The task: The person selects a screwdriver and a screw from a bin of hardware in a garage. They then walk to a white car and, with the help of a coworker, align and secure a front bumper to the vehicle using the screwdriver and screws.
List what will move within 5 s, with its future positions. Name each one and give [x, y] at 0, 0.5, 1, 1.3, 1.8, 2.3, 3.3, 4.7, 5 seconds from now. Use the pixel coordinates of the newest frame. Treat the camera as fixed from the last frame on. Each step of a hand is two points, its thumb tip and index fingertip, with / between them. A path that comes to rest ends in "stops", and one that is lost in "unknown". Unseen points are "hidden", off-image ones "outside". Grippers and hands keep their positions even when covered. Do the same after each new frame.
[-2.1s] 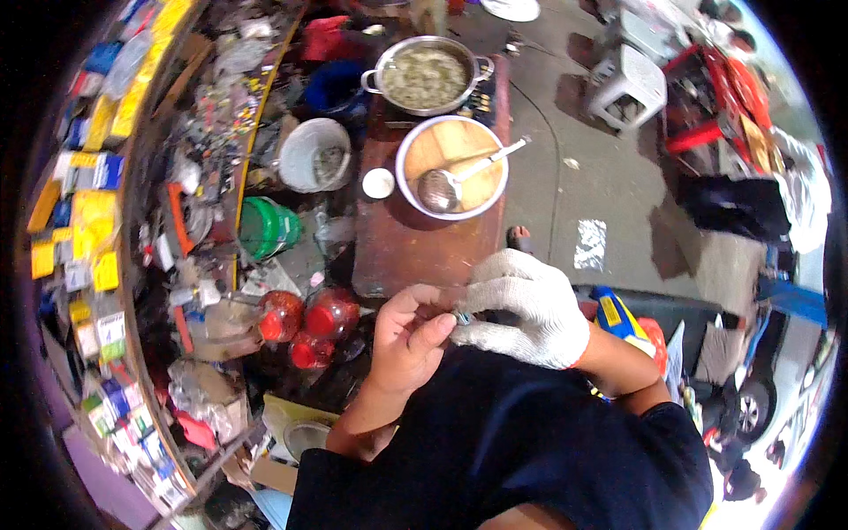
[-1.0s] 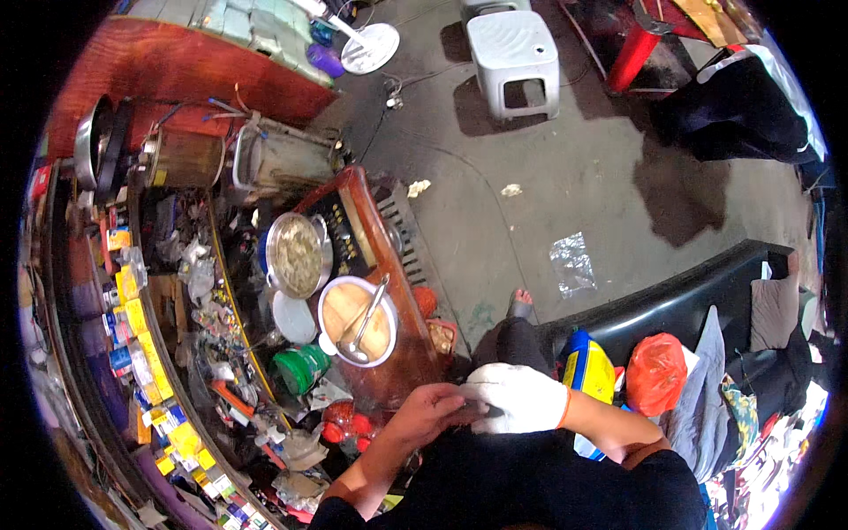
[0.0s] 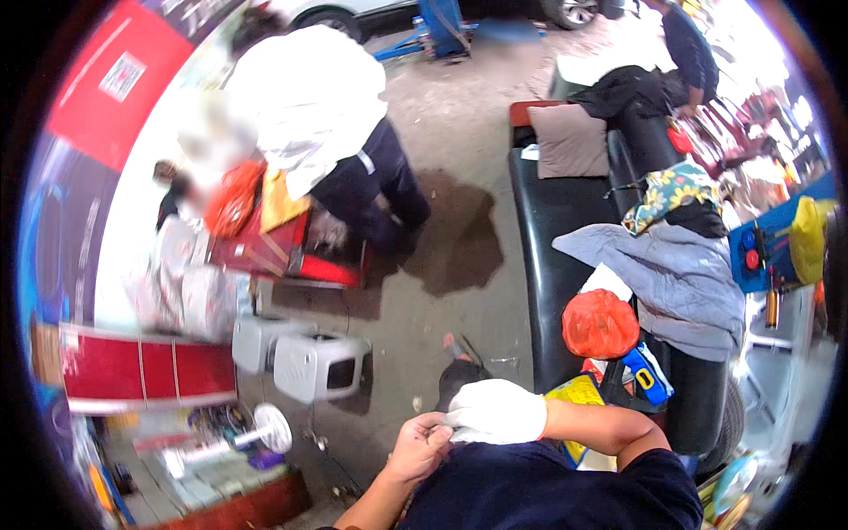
small silver metal clip: hidden hidden [474, 10] outside outside hidden hidden hidden hidden
left hand: [450, 428]/[452, 421] [479, 187]/[487, 191] [471, 14]/[477, 15] outside outside outside outside outside outside
right hand: [460, 435]/[455, 422] [478, 175]/[481, 164] [485, 13]/outside outside outside outside outside outside outside

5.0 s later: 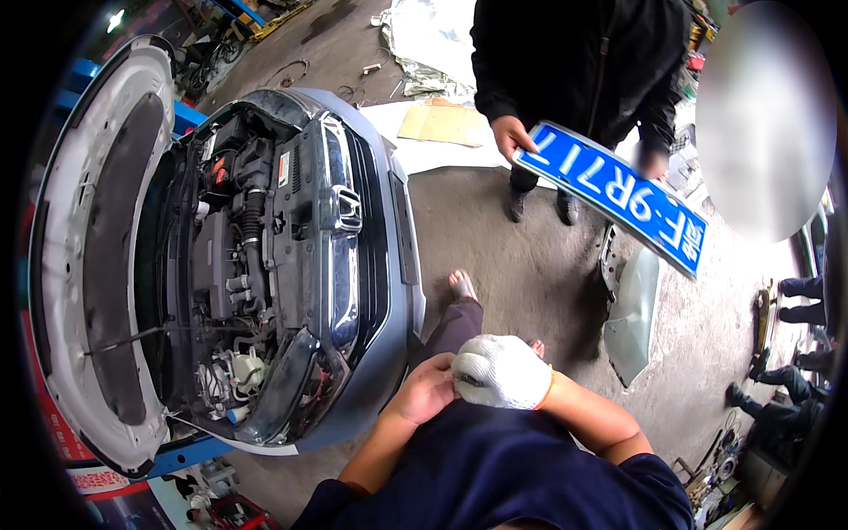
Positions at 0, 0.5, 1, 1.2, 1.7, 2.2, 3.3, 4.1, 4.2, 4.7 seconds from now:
small silver metal clip: hidden hidden hidden outside outside outside outside outside [636, 1] outside
left hand: [445, 374]/[464, 364] [359, 173]/[382, 164] [365, 22]/[374, 22] outside outside outside outside outside [638, 1]/[636, 6] outside
right hand: [463, 387]/[464, 372] [365, 164]/[363, 155] [383, 14]/[379, 7] outside outside outside [686, 24]/[691, 29] [713, 42]/[718, 49] stops

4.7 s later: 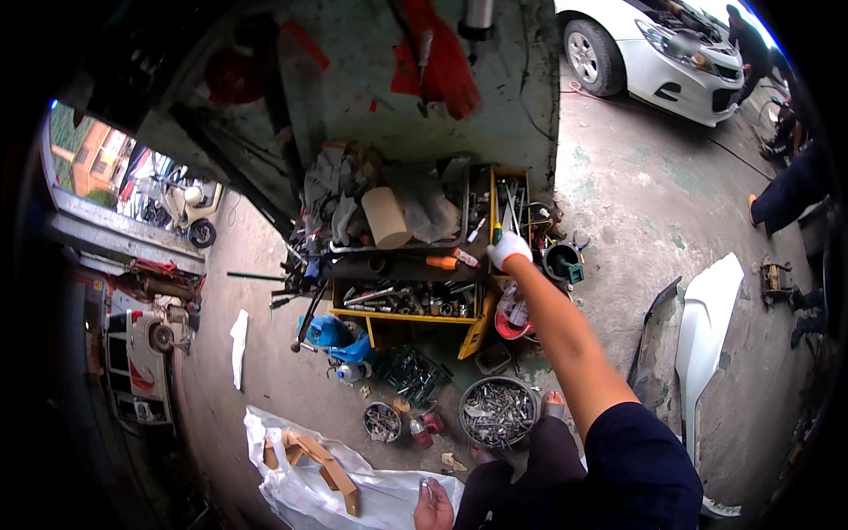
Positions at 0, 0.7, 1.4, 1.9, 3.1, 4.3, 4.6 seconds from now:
small silver metal clip: [427, 485] [294, 487] [298, 497] [302, 497] [332, 505] [361, 526] outside
long screwdriver with green and yellow handle: [497, 228] outside outside outside outside outside outside
left hand: [421, 482]/[424, 474] [292, 494]/[284, 483] [290, 496]/[290, 491] [294, 496]/[295, 489] [334, 514]/[326, 497] [344, 521]/[352, 515] outside
right hand: [499, 241]/[511, 241] outside outside outside outside outside outside

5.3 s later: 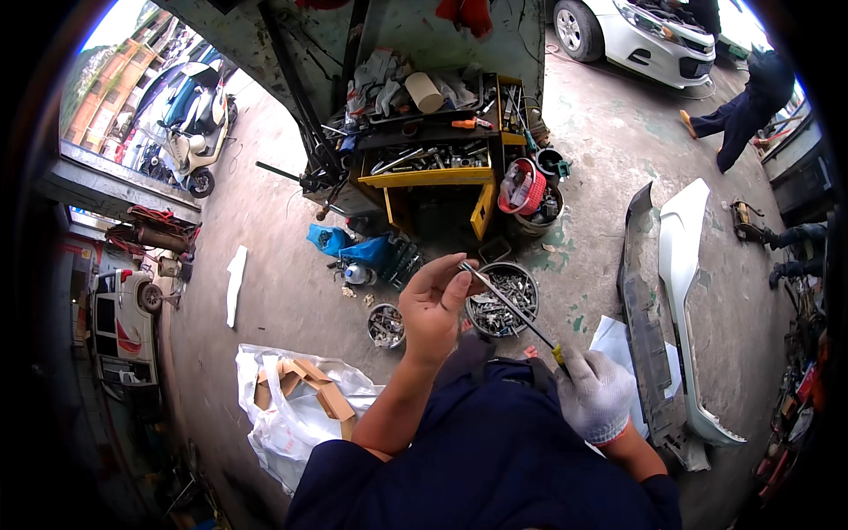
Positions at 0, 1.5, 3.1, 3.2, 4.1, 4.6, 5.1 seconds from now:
small silver metal clip: [464, 265] hidden outside outside hidden hidden hidden
long screwdriver with green and yellow handle: [527, 322] [527, 424] outside outside outside outside outside
left hand: [461, 276]/[463, 256] [552, 343]/[530, 357] outside outside outside outside outside
right hand: [564, 373]/[566, 346] [498, 456]/[515, 445] outside outside outside outside outside

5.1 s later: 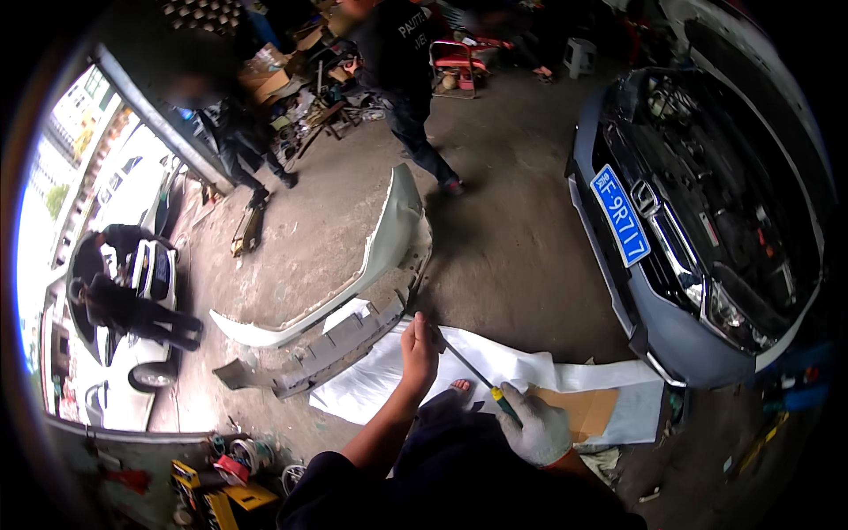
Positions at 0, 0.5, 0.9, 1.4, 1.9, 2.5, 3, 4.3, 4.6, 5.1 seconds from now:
long screwdriver with green and yellow handle: [480, 375] [487, 446] [459, 486] outside outside outside outside outside stops
left hand: [415, 312]/[434, 336] [397, 433]/[416, 443] [379, 486]/[401, 492] outside outside outside outside outside outside outside
right hand: [503, 416]/[507, 384] [528, 456]/[516, 435] [502, 481]/[483, 477] outside outside outside outside outside stops

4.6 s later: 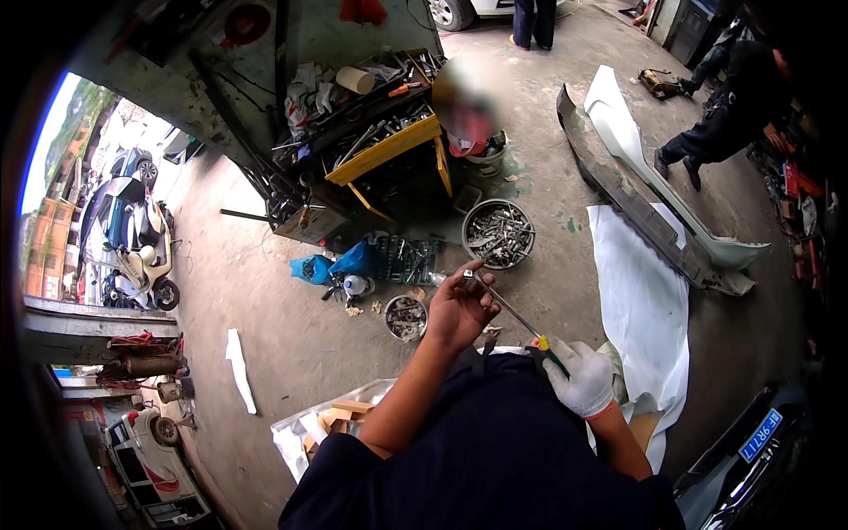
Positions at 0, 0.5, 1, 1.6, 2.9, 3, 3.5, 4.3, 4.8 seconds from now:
small silver metal clip: [469, 274] [466, 294] [462, 296] [478, 309] [510, 245] [509, 241] [516, 198] [511, 197] [541, 206]
long screwdriver with green and yellow handle: [525, 325] [524, 335] [517, 344] [525, 350] [530, 279] [525, 270] [518, 230] [518, 232] [547, 240]
left hand: [458, 271]/[481, 263] [459, 290]/[476, 291] [454, 291]/[476, 292] [478, 312]/[478, 308] [427, 230]/[422, 230] [410, 217]/[405, 217] [380, 180]/[374, 179] [350, 163]/[348, 162] [423, 230]/[422, 225]
right hand: [550, 364]/[552, 339] [556, 371]/[553, 350] [543, 381]/[545, 355] [554, 386]/[554, 360] [538, 305]/[537, 293] [527, 293]/[531, 279] [512, 251]/[516, 243] [513, 258]/[518, 249] [547, 265]/[544, 252]

